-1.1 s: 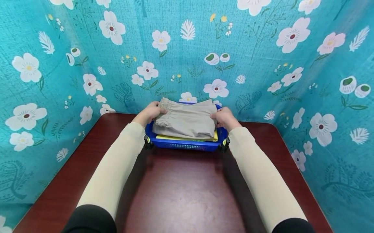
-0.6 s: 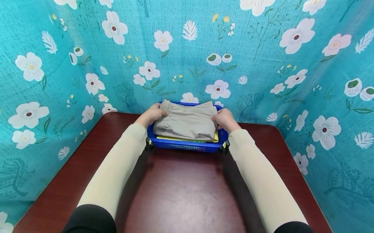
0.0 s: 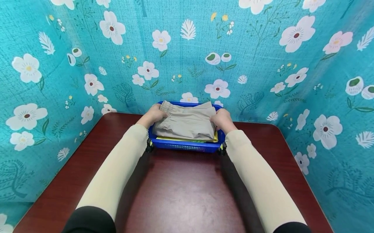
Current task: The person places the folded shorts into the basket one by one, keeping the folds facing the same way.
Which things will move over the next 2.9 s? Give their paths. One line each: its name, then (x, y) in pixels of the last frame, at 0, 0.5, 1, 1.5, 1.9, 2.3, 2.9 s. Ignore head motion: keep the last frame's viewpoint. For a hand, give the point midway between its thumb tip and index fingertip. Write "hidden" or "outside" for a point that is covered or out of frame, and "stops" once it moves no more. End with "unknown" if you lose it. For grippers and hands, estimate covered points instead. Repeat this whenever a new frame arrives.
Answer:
left hand: (167, 110) (168, 111) (168, 112) (166, 113) (166, 112) (163, 115) (160, 117)

